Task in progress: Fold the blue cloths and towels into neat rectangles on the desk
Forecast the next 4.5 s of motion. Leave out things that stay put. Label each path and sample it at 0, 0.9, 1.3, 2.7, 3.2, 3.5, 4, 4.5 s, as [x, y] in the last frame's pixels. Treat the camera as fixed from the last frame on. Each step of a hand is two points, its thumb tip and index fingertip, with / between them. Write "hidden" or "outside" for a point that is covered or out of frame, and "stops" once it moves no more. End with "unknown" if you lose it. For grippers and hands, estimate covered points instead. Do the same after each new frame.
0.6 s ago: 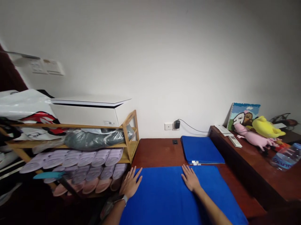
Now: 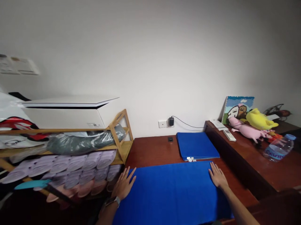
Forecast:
left hand: [134, 176]/[135, 168] [135, 176]/[135, 168] [135, 176]/[135, 167] [134, 189]/[135, 178] [144, 188]/[145, 178] unknown
right hand: [210, 170]/[210, 163] [195, 170]/[195, 163] [209, 169]/[209, 162] [209, 175]/[209, 168] [183, 181]/[183, 171] [214, 179]/[214, 172] [189, 169]/[189, 161] [208, 168]/[209, 163]

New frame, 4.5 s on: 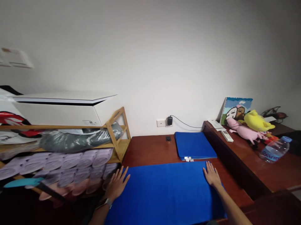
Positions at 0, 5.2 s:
blue towel with white tag: [167, 192] [136, 208]
right hand: [205, 168]/[206, 163] [142, 160]/[143, 159]

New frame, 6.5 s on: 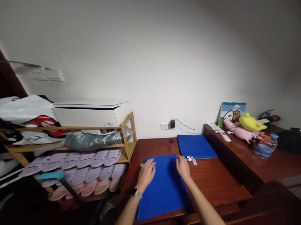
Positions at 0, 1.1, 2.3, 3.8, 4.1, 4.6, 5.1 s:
blue towel with white tag: [164, 185] [160, 186] [161, 186] [157, 184] [156, 185] [156, 185] [157, 188]
left hand: [154, 164]/[156, 162] [152, 184]/[151, 175] [156, 171]/[155, 164] [154, 177]/[154, 173] [152, 179]/[151, 175] [148, 183]/[148, 175] [149, 188]/[149, 178]
right hand: [176, 158]/[175, 155] [174, 173]/[175, 165] [180, 163]/[179, 159] unknown

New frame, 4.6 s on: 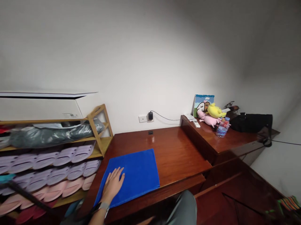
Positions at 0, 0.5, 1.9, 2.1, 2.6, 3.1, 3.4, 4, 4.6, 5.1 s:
blue towel with white tag: [132, 175] [133, 177] [132, 179] [135, 177] [133, 178] [135, 174] [147, 162] [145, 167] stops
left hand: [122, 174]/[123, 168] [123, 179]/[125, 170] [113, 164]/[111, 160] [123, 169]/[123, 161] [108, 193]/[108, 183] [119, 203]/[121, 189] [137, 181]/[137, 172] [120, 199]/[125, 186] [146, 176]/[145, 167] [141, 158]/[141, 153]

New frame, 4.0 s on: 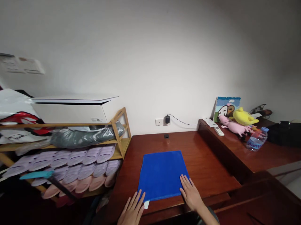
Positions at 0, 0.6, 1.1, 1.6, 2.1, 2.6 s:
blue towel with white tag: [163, 173] [162, 175] [164, 175] [167, 173] [173, 166] [184, 146]
left hand: [141, 206]/[145, 192] [165, 184]/[164, 174] [159, 163]/[159, 157] [136, 168]/[135, 162] [133, 172]/[132, 165] [132, 174]/[132, 167]
right hand: [180, 188]/[179, 176] [176, 181]/[178, 171] [172, 160]/[174, 154] [176, 157]/[177, 151] [167, 176]/[170, 165] [181, 151]/[182, 145]

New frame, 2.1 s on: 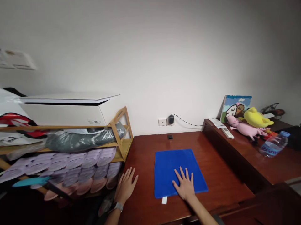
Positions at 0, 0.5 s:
blue towel with white tag: [178, 171] [189, 149]
right hand: [172, 182]/[174, 170] [186, 154]/[187, 147]

